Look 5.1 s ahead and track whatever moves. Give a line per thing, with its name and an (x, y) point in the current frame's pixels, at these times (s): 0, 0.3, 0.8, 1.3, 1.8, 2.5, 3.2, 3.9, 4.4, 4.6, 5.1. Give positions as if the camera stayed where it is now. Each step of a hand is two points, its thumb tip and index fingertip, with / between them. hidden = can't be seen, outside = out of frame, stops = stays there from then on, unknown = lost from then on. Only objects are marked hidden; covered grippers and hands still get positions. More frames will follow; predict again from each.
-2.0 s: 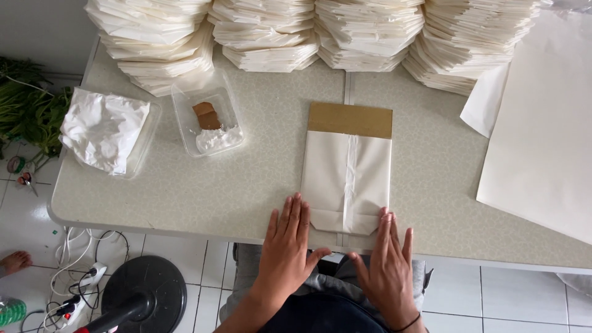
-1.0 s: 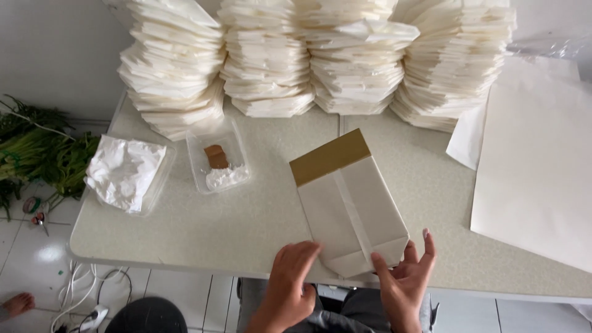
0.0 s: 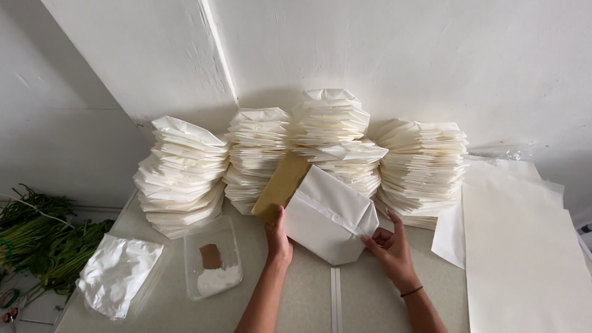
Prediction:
gold cardboard template: (281, 187) (286, 188) (311, 208) (344, 248) (346, 247) (349, 242) (346, 238) (344, 233) (349, 244) (344, 256) (344, 256)
folded white paper bag: (330, 214) (334, 217) (403, 243) (371, 161) (248, 80) (234, 61) (236, 86) (241, 98) (246, 126) (238, 120) (245, 113)
left hand: (280, 206)/(284, 203) (283, 208)/(290, 206) (276, 208)/(282, 202) (307, 212)/(315, 211) (315, 214)/(311, 214) (317, 213)/(313, 215) (316, 214)/(312, 223) (318, 214)/(315, 223) (322, 232)/(306, 216) (285, 210)/(262, 214) (249, 184)/(244, 208)
right hand: (365, 238)/(384, 212) (372, 241)/(389, 210) (452, 256)/(466, 217) (436, 179)/(448, 152) (267, 69)/(264, 53) (254, 43)/(248, 24) (252, 75)/(243, 68) (245, 110)/(242, 89) (252, 144)/(255, 118) (240, 119)/(250, 114) (242, 175)/(242, 140)

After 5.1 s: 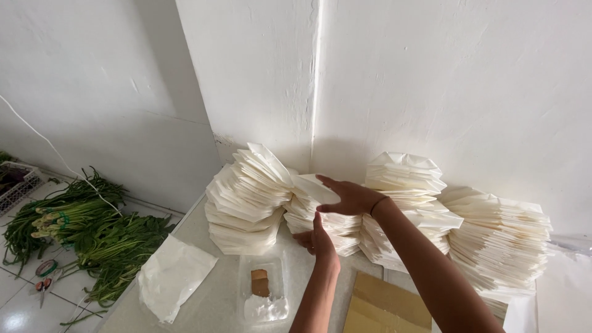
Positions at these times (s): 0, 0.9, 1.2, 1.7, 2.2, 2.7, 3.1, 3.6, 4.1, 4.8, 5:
left hand: (312, 220)/(297, 241) (314, 209)/(295, 238) (310, 208)/(297, 232) (359, 232)/(337, 217) (490, 188)/(480, 182) (526, 194)/(486, 210) (532, 257)/(511, 231) (521, 262)/(510, 246) (500, 290)/(520, 244) (530, 322)/(526, 281) (530, 295)/(528, 262)
right hand: (316, 211)/(317, 176) (319, 191)/(321, 160) (316, 210)/(316, 171) (422, 249)/(464, 226) (483, 295)/(528, 313) (488, 300)/(525, 315) (515, 300)/(542, 317) (520, 282)/(533, 309) (546, 297)/(549, 318) (537, 310)/(541, 323) (532, 297)/(538, 312)

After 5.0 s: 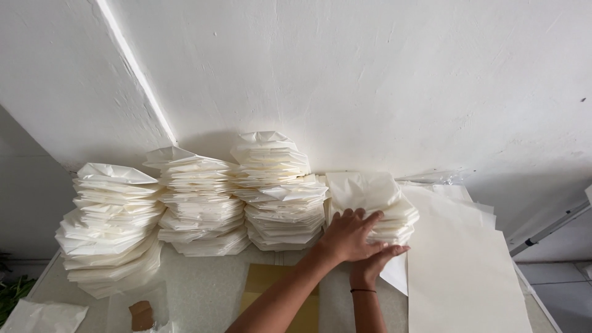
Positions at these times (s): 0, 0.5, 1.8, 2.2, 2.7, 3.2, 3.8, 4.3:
left hand: (382, 245)/(381, 216) (391, 201)/(368, 152) (405, 234)/(399, 213) (392, 233)/(395, 219) (387, 246)/(394, 227) (394, 214)/(385, 194) (395, 216)/(383, 203) (380, 238)/(374, 212)
right hand: (396, 242)/(408, 251) (395, 230)/(407, 242) (409, 245)/(416, 255) (402, 247)/(421, 259) (400, 261)/(417, 263) (398, 225)/(410, 242) (409, 242)/(387, 225) (378, 210)/(387, 192)

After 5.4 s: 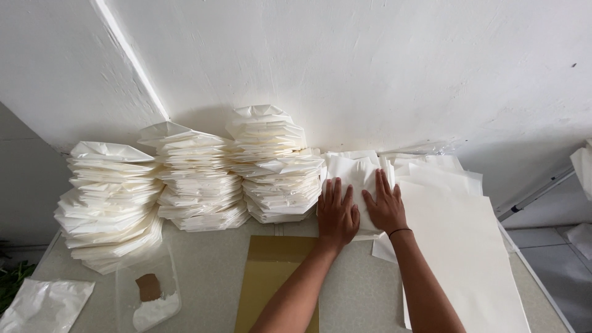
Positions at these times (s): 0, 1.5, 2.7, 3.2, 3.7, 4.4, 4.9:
left hand: (355, 206)/(352, 187) (276, 206)/(261, 224) (254, 165)/(257, 149) (284, 194)/(283, 173) (278, 193)/(267, 173) (277, 201)/(269, 177) (280, 190)/(270, 167)
right hand: (363, 191)/(376, 170) (250, 120)/(248, 93) (272, 222)/(269, 194) (295, 186)/(311, 157) (291, 189)/(305, 167) (290, 195)/(300, 173) (292, 188)/(309, 163)

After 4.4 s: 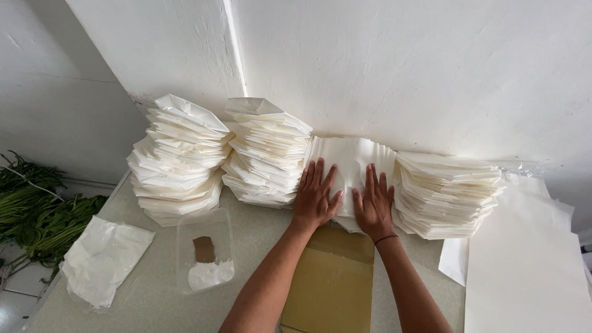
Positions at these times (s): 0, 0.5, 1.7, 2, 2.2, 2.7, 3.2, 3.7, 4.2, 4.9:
left hand: (342, 193)/(335, 166) (346, 182)/(338, 156) (282, 78)/(272, 91) (294, 156)/(281, 152) (293, 177)/(287, 158) (264, 187)/(281, 178) (265, 156)/(263, 146) (254, 169)/(257, 153) (257, 171)/(260, 153) (258, 161)/(257, 151)
right hand: (355, 190)/(368, 167) (362, 182)/(384, 160) (402, 202)/(424, 174) (396, 201)/(413, 173) (334, 189)/(338, 161) (248, 150)/(262, 138) (247, 175)/(266, 149) (253, 189)/(264, 158) (255, 191)/(265, 158) (255, 184)/(263, 157)

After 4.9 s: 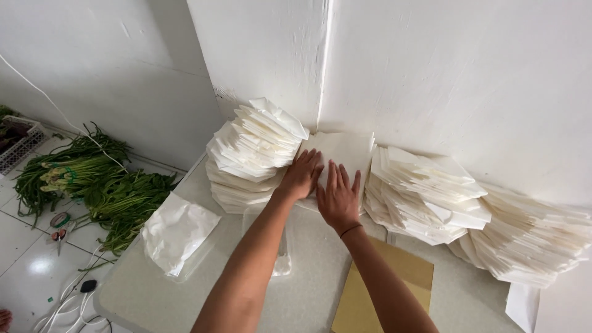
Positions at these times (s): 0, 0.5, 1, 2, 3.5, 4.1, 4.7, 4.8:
large white paper sheet: (569, 303) (569, 303) (569, 303) (569, 303) outside outside outside outside
left hand: (322, 165)/(320, 155) (328, 157)/(322, 143) (320, 173)/(295, 166) outside outside/(313, 329) outside/(315, 325) outside/(345, 330) outside
right hand: (319, 187)/(331, 162) (304, 208)/(319, 165) (326, 198)/(332, 163) outside outside outside outside outside

